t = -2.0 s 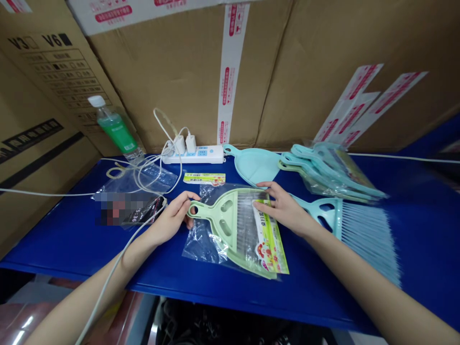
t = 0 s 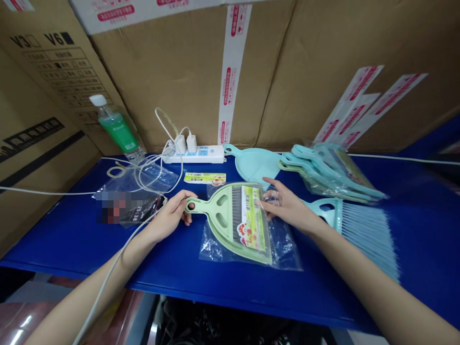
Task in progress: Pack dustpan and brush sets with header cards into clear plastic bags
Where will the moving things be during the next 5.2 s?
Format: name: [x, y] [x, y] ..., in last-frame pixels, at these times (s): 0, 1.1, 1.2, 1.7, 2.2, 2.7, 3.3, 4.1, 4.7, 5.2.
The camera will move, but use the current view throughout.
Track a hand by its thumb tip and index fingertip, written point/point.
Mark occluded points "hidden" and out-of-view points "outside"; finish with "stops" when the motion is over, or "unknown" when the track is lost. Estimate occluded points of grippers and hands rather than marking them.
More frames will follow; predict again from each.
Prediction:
green dustpan and brush set in clear bag with header card: [237, 220] [237, 228] [236, 230] [236, 237] [236, 238] [236, 227] [230, 215] [237, 221] stops
left hand: [194, 201]/[196, 202] [180, 209]/[196, 200] [180, 207]/[195, 199] [191, 208]/[203, 210] [217, 268]/[215, 243] [211, 242]/[212, 237] [194, 210]/[203, 207] [199, 214]/[210, 214] [215, 240]/[219, 243] [212, 241]/[216, 247]
right hand: [252, 206]/[256, 179] [269, 210]/[251, 192] [270, 210]/[254, 197] [269, 206]/[270, 211] [271, 216]/[275, 219] [279, 215]/[281, 220] [262, 221]/[279, 230] [264, 213]/[282, 224] [260, 237]/[265, 240] [262, 241]/[261, 241]

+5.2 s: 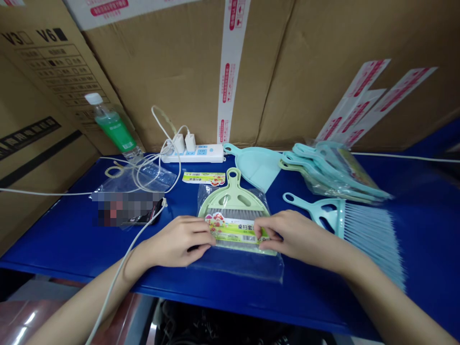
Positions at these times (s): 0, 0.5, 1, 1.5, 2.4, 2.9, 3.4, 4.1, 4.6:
left hand: [210, 243]/[214, 249] [204, 254]/[215, 256] [207, 232]/[211, 239] [208, 231]/[209, 232] [207, 224]/[208, 230] [207, 224]/[208, 230] [207, 226]/[206, 233] [207, 228]/[203, 235] [202, 225]/[213, 229]
right hand: [261, 243]/[260, 243] [263, 248]/[259, 241] [258, 243]/[262, 256] [258, 241]/[266, 251] [256, 229]/[256, 230] [253, 223]/[251, 226] [252, 224]/[251, 225] [255, 227]/[250, 227] [256, 226]/[249, 226]

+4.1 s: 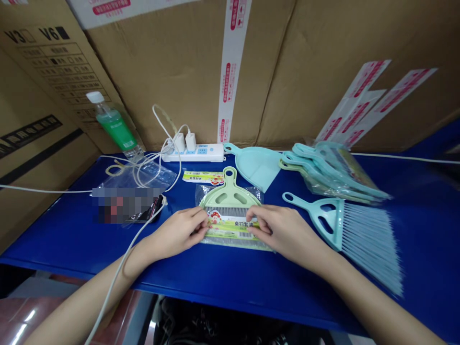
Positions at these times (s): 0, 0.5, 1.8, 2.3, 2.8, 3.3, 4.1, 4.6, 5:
left hand: [206, 226]/[202, 233] [202, 223]/[212, 228] [205, 225]/[228, 225] [204, 225]/[224, 227] [206, 225]/[221, 229] [205, 227]/[222, 227] [204, 228]/[220, 228] [202, 224]/[223, 223] [191, 217]/[211, 227]
right hand: [254, 226]/[249, 225] [255, 224]/[248, 224] [241, 234]/[230, 234] [240, 230]/[230, 231] [243, 232]/[235, 234] [244, 232]/[234, 233] [247, 232]/[237, 235] [255, 229]/[236, 232] [270, 227]/[250, 236]

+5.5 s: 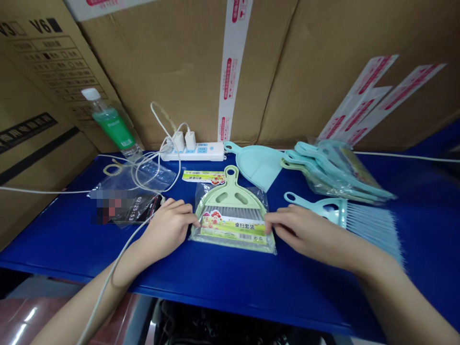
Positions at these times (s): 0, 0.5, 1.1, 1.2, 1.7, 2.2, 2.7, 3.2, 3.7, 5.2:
left hand: [185, 216]/[197, 229] [202, 221]/[195, 229] [193, 212]/[185, 219] [193, 212]/[187, 220] [195, 215]/[194, 220] [200, 221]/[215, 219] [206, 226]/[222, 221] [191, 217]/[197, 226] [189, 214]/[194, 218] [199, 219]/[191, 209]
right hand: [272, 224]/[269, 238] [265, 227]/[270, 231] [262, 224]/[265, 222] [262, 225]/[265, 223] [264, 221]/[268, 226] [249, 219]/[241, 220] [244, 228]/[233, 226] [267, 221]/[261, 230] [259, 213]/[264, 216] [238, 229]/[248, 227]

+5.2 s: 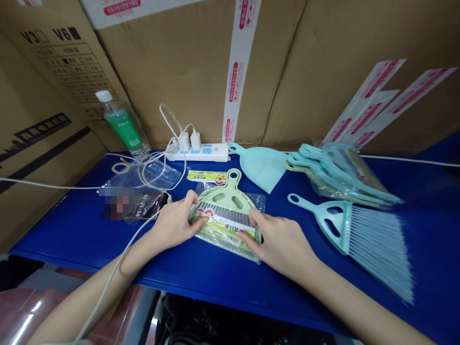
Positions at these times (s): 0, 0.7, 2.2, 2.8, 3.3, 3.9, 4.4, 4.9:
left hand: [203, 217]/[195, 207] [202, 222]/[202, 222] [199, 226]/[198, 230] [198, 226]/[197, 227] stops
right hand: [240, 228]/[250, 226] [259, 230]/[265, 229] [272, 235]/[280, 245] [278, 234]/[277, 233] [275, 231]/[278, 234] [274, 227]/[276, 233] [273, 227]/[276, 233] [276, 230]/[276, 234]

